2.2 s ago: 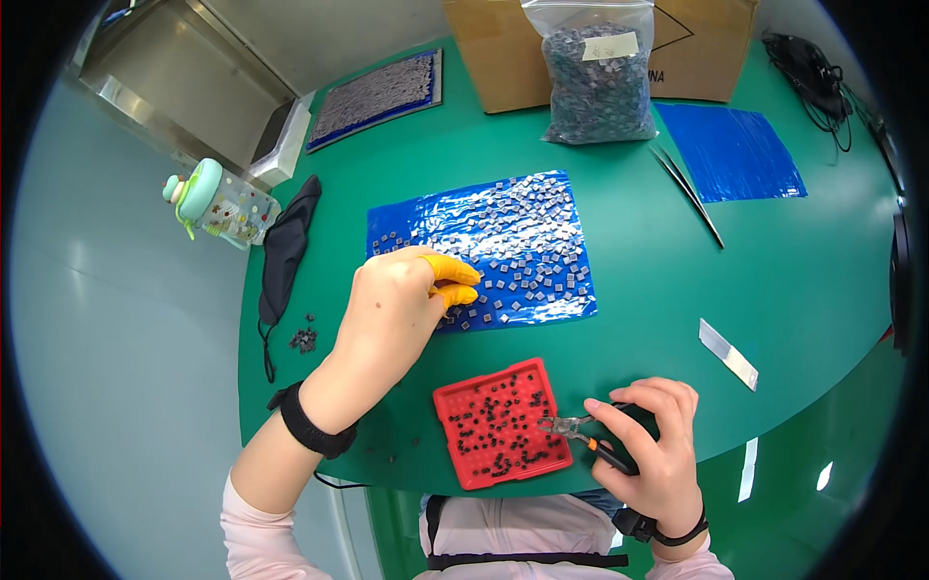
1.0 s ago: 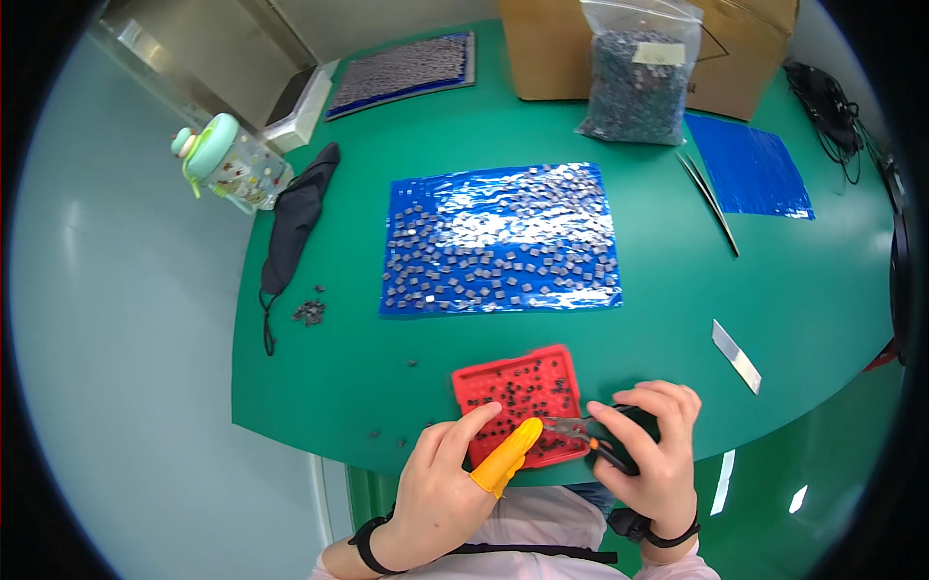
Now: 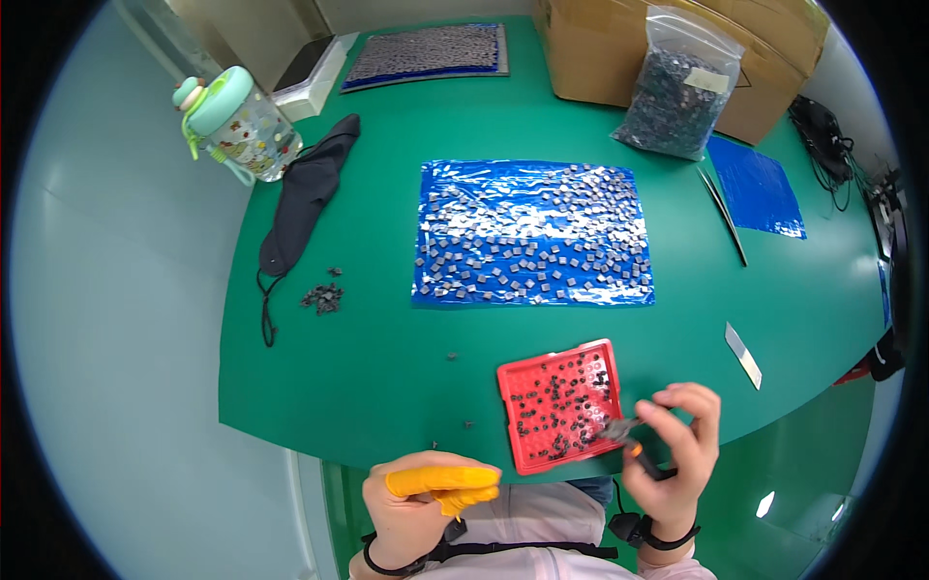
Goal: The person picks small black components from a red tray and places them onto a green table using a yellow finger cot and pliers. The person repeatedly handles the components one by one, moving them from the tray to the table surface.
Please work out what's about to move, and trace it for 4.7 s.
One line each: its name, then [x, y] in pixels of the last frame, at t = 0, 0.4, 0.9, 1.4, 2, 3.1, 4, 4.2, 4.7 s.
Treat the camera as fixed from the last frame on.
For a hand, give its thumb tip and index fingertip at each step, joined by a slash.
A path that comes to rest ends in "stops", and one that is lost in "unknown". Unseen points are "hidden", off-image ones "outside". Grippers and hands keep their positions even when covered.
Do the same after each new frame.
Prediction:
pliers with black and orange handles: [636, 438] [581, 492] [579, 496] [580, 505] [560, 502] [601, 482] [612, 458] [611, 451] [610, 459]
small black component: [498, 486] [522, 487] [521, 489] [526, 502] [505, 490] [553, 475] [565, 448] [570, 441] [567, 451]
left hand: [486, 480]/[475, 469] [513, 496]/[492, 453] [511, 496]/[495, 457] [514, 507]/[505, 470] [490, 491]/[467, 452] [539, 462]/[553, 447] [553, 461]/[557, 432] [556, 454]/[550, 422] [550, 457]/[555, 429]
right hand: [630, 456]/[637, 412] [587, 498]/[580, 461] [588, 501]/[577, 470] [586, 514]/[575, 479] [566, 516]/[554, 477] [592, 488]/[600, 454] [606, 468]/[612, 429] [599, 470]/[612, 425] [605, 470]/[616, 434]

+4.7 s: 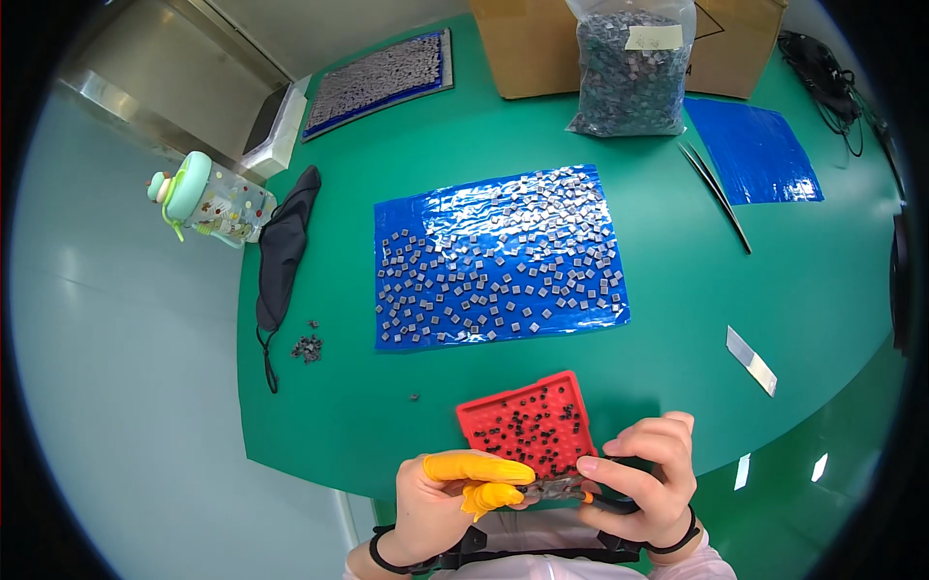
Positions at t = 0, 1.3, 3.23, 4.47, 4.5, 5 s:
pliers with black and orange handles: [585, 490] [588, 490] [589, 439] [613, 422] [613, 422] [628, 421]
small black component: [523, 489] [518, 483] [531, 293] hidden hidden hidden
left hand: [512, 491]/[517, 464] [502, 491]/[508, 461] [509, 310]/[526, 288] [421, 470]/[417, 453] [425, 468]/[422, 453] [421, 466]/[411, 446]
right hand: [589, 496]/[582, 470] [591, 495]/[587, 466] [600, 457]/[603, 418] [621, 440]/[616, 407] [621, 441]/[617, 409] [630, 442]/[624, 401]

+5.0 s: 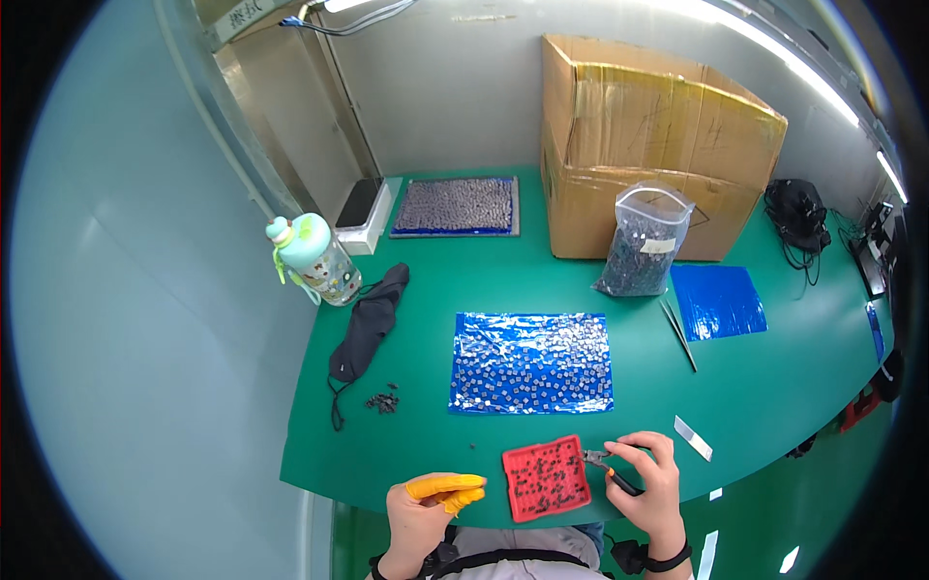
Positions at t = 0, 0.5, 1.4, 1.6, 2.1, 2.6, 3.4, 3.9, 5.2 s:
pliers with black and orange handles: [611, 465] [585, 495] [580, 500] [579, 505] [580, 509] [575, 516] [577, 515] [580, 516] [588, 498]
small black component: [483, 486] [545, 491] [545, 494] [544, 497] [547, 506] [543, 510] [540, 514] [546, 514] [520, 508]
left hand: [474, 489]/[471, 475] [537, 498]/[525, 459] [543, 497]/[537, 489] [543, 495]/[539, 496] [539, 513]/[535, 496] [546, 511]/[541, 498] [529, 514]/[522, 506] [535, 518]/[530, 505] [519, 507]/[513, 498]
right hand: [611, 481]/[610, 451] [586, 509]/[580, 472] [580, 509]/[578, 481] [576, 516]/[574, 487] [575, 519]/[576, 490] [570, 527]/[572, 497] [573, 526]/[577, 497] [574, 526]/[577, 497] [591, 511]/[594, 481]

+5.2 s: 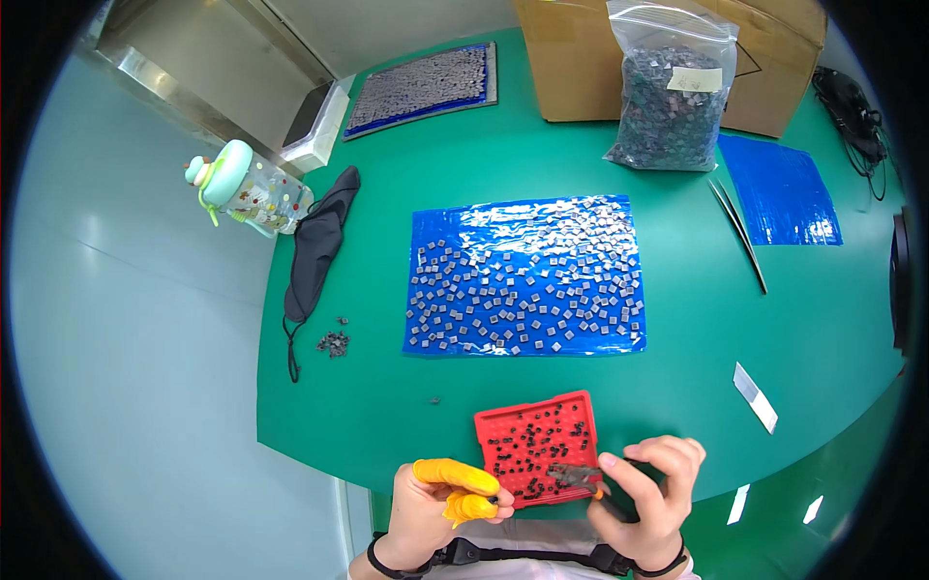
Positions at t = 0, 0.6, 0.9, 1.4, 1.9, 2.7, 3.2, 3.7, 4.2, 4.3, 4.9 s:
pliers with black and orange handles: [599, 483] [622, 463] [616, 462] [611, 463] [620, 462] [621, 457] [620, 456] [619, 455] [621, 452] [622, 452] [589, 512]
small black component: [493, 499] [467, 333] [505, 259] hidden hidden hidden hidden hidden hidden hidden hidden
bunch of small black components: [335, 344] [335, 344] [335, 344] [335, 344] [357, 367] [392, 403] [411, 420] stops
small black component: hidden hidden hidden hidden hidden hidden hidden hidden [406, 413] [406, 412] [518, 510]
left hand: [492, 498]/[488, 480] [452, 341]/[455, 321] [487, 271]/[490, 252] [490, 300]/[503, 280] [361, 324]/[372, 300] [381, 408]/[385, 388] [379, 422]/[382, 401] [390, 419]/[385, 403] [390, 429]/[391, 413] [389, 428]/[390, 411] [516, 516]/[511, 491]
right hand: [605, 496]/[607, 464] [629, 478]/[629, 445] [625, 475]/[625, 444] [622, 477]/[621, 445] [627, 478]/[630, 444] [631, 475]/[633, 437] unknown

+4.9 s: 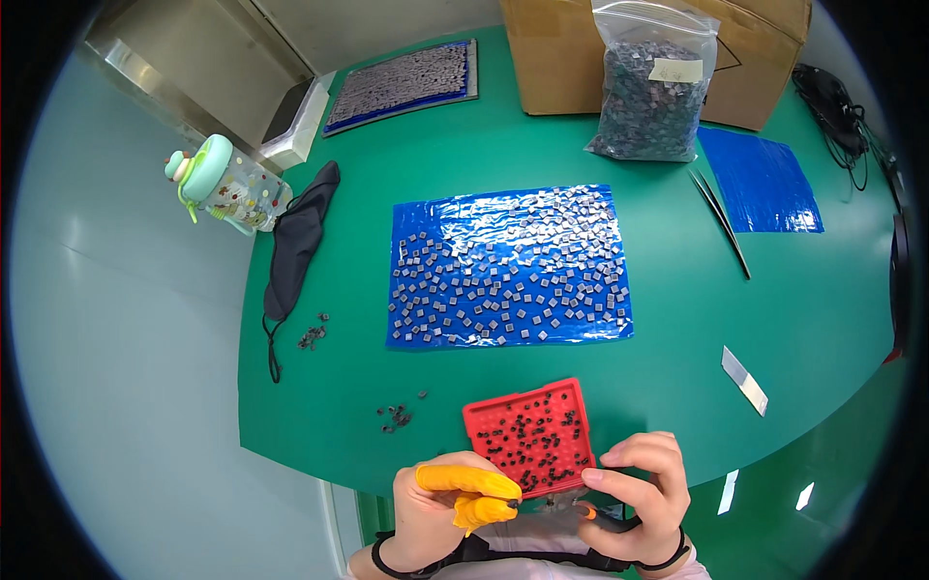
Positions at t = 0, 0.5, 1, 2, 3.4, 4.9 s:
pliers with black and orange handles: [586, 502] [579, 500] [582, 500] [583, 499] [595, 452] [600, 451]
small black component: [514, 503] [525, 499] [529, 497] [531, 498] [422, 381] hidden
left hand: [513, 509]/[506, 484] [525, 503]/[515, 479] [531, 500]/[525, 476] [524, 504]/[511, 477] [414, 398]/[414, 361] [404, 328]/[424, 294]
right hand: [585, 512]/[586, 480] [578, 508]/[577, 477] [581, 507]/[581, 481] [580, 503]/[579, 477] [611, 470]/[604, 431] [608, 468]/[609, 430]

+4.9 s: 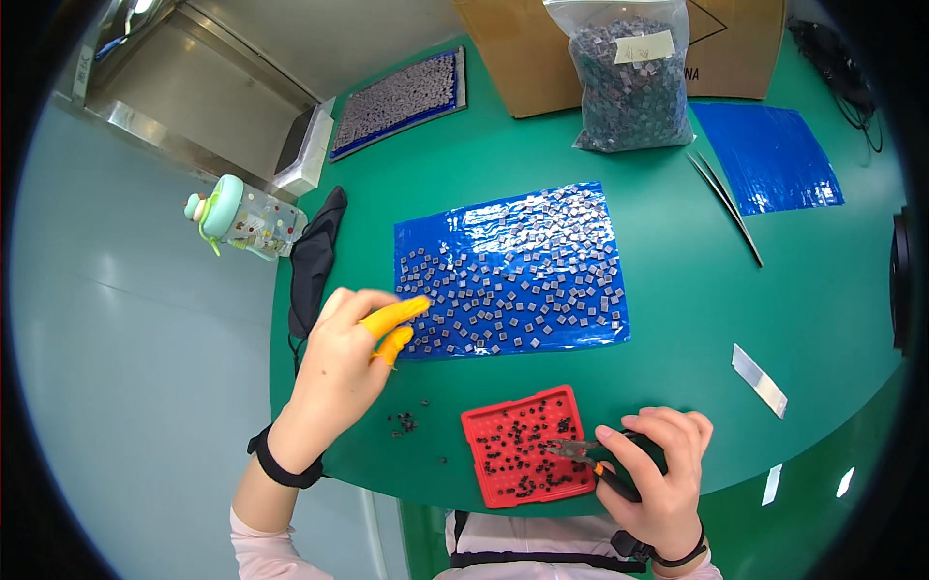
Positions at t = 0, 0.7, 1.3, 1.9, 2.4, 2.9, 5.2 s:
pliers with black and orange handles: [599, 457] [597, 456] [601, 453] [605, 447] [576, 499] [579, 512] [591, 509]
small black component: hidden hidden hidden [398, 419] [483, 494] [510, 510] [538, 505]
left hand: [404, 340]/[419, 308] [428, 326]/[458, 295] [410, 407]/[419, 387] [382, 423]/[383, 408] [482, 506]/[473, 472] [505, 521]/[496, 484] [528, 507]/[517, 488]
right hand: [611, 474]/[605, 436] [612, 473]/[606, 434] [616, 470]/[608, 432] [620, 466]/[611, 428] [587, 508]/[572, 475] [580, 521]/[572, 490] [587, 511]/[586, 486]

